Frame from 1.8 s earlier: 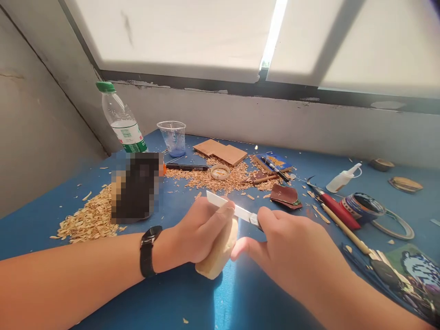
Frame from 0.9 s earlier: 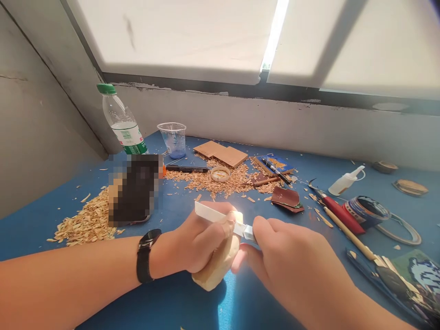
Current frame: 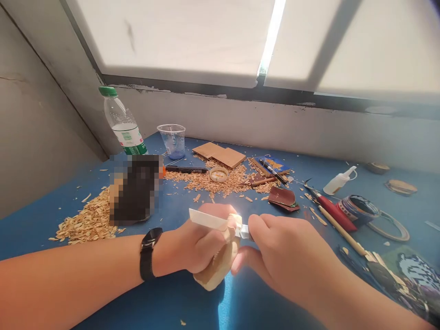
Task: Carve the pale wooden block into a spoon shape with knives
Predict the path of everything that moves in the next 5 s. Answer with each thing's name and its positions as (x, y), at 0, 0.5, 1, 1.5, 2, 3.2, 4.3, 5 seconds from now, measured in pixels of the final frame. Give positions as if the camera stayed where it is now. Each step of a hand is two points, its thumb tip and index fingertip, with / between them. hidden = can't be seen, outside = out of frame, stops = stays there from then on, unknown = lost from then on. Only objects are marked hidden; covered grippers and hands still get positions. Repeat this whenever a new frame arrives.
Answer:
pale wooden block: (221, 258) (247, 265) (278, 274) (269, 266) (279, 264) (269, 261) (269, 256) (273, 260)
utility knife with long silver blade: (240, 230) (249, 226) (282, 242) (287, 237) (287, 242) (290, 237) (291, 227) (284, 236)
right hand: (235, 248)/(260, 249) (243, 250)/(274, 255) (280, 257)/(304, 268) (288, 247)/(310, 261) (287, 261)/(306, 274) (292, 249)/(307, 262) (284, 251)/(311, 254) (291, 237)/(307, 258)

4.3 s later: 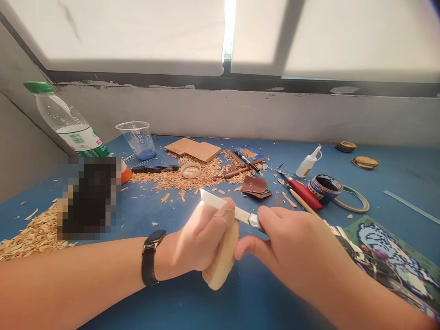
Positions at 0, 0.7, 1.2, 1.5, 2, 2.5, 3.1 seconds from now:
pale wooden block: (224, 252) (225, 256) (223, 252) (223, 258) (236, 225) (233, 226) (228, 229)
utility knife with long silver blade: (249, 218) (243, 228) (254, 216) (246, 232) (240, 237) (237, 239) (240, 231)
left hand: (232, 200)/(230, 230) (242, 212)/(232, 236) (233, 200)/(224, 239) (253, 244)/(244, 229) (265, 269)/(264, 245) (256, 257)/(252, 254) (246, 250)/(246, 236)
right hand: (235, 244)/(270, 242) (247, 228)/(266, 247) (233, 243)/(274, 241) (234, 250)/(262, 256) (251, 248)/(253, 247) (251, 236)/(256, 246) (263, 241)/(259, 253)

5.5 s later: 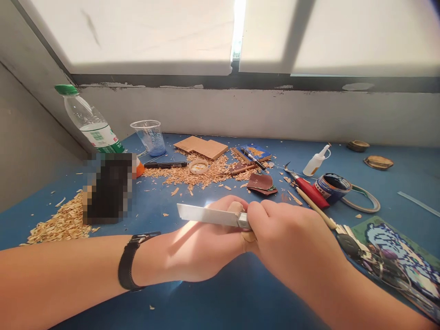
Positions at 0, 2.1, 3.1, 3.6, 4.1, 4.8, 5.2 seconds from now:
pale wooden block: (234, 211) (227, 217) (234, 222) (232, 220) (230, 220) (232, 224) (233, 227)
utility knife with long silver blade: (239, 220) (243, 211) (245, 217) (248, 213) (245, 211) (243, 212) (244, 216)
left hand: (262, 238)/(251, 232) (256, 229)/(248, 220) (259, 236)/(255, 229) (262, 235)/(253, 226) (261, 234)/(254, 229) (264, 234)/(256, 242) (268, 242)/(258, 248)
right hand: (267, 225)/(261, 232) (270, 227)/(267, 236) (277, 229)/(271, 238) (281, 228)/(275, 241) (280, 227)/(271, 237) (276, 224)/(272, 230) (278, 228)/(273, 237)

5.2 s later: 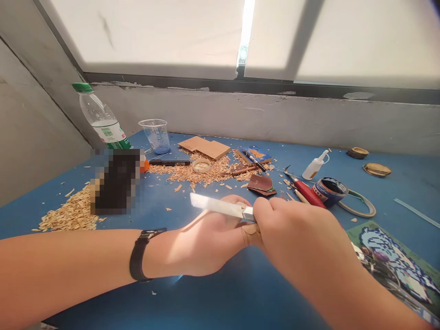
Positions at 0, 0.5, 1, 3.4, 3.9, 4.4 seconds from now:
left hand: (265, 235)/(255, 241) (259, 228)/(257, 247) (264, 225)/(259, 232) unknown
right hand: (274, 225)/(269, 232) (270, 222)/(271, 231) (258, 219)/(266, 230) (268, 226)/(264, 231) (269, 227)/(266, 231) (273, 227)/(267, 233)

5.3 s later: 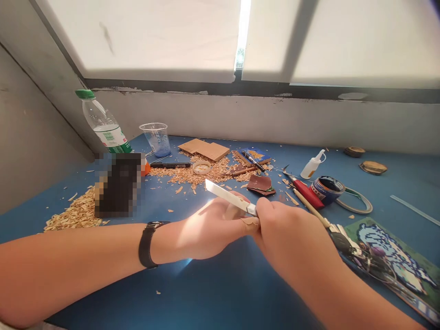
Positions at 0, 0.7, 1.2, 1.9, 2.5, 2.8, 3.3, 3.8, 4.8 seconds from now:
pale wooden block: (232, 213) (238, 231) (237, 224) (236, 227) (234, 231) (234, 233) (234, 233) stops
utility knife with long silver blade: (247, 208) (259, 209) (262, 207) (260, 209) (258, 211) (257, 213) (259, 213) (259, 214) (256, 218)
left hand: (265, 226)/(254, 220) (261, 222)/(247, 218) (248, 200)/(242, 210) (250, 198)/(239, 216) (245, 200)/(238, 216) (247, 203)/(237, 218) (248, 201)/(236, 218) (248, 198)/(231, 217) (247, 201)/(230, 218)
right hand: (265, 218)/(267, 227) (259, 216)/(278, 223) (257, 221)/(277, 224) (258, 221)/(278, 226) (251, 230)/(275, 230) (249, 234)/(272, 233) (252, 226)/(278, 233) (255, 232)/(277, 235) (262, 232)/(272, 239)

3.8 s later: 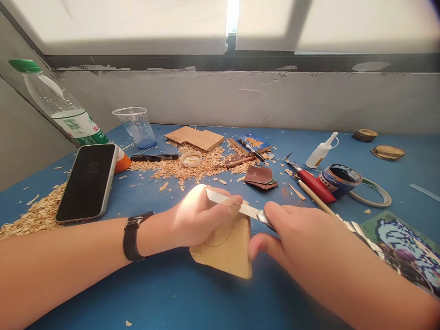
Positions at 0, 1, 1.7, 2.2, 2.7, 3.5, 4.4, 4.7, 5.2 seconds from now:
pale wooden block: (224, 245) (222, 249) (224, 250) (220, 264) (220, 269) (228, 236) (227, 242) stops
utility knife with long silver blade: (258, 214) (254, 219) (255, 217) (246, 227) (244, 230) (247, 224) (249, 224) (249, 220) (246, 223)
left hand: (244, 198)/(222, 222) (242, 202)/(220, 224) (243, 199)/(224, 225) (244, 218)/(230, 235) (239, 223)/(212, 236) (237, 216)/(228, 211) (238, 211)/(226, 215) (242, 203)/(224, 215) (242, 211)/(221, 215)
right hand: (253, 236)/(280, 242) (261, 236)/(273, 246) (247, 245)/(276, 247) (233, 261)/(260, 254) (232, 272)/(266, 259) (251, 238)/(265, 248) (255, 238)/(269, 250) (263, 234)/(268, 248) (245, 238)/(264, 245)

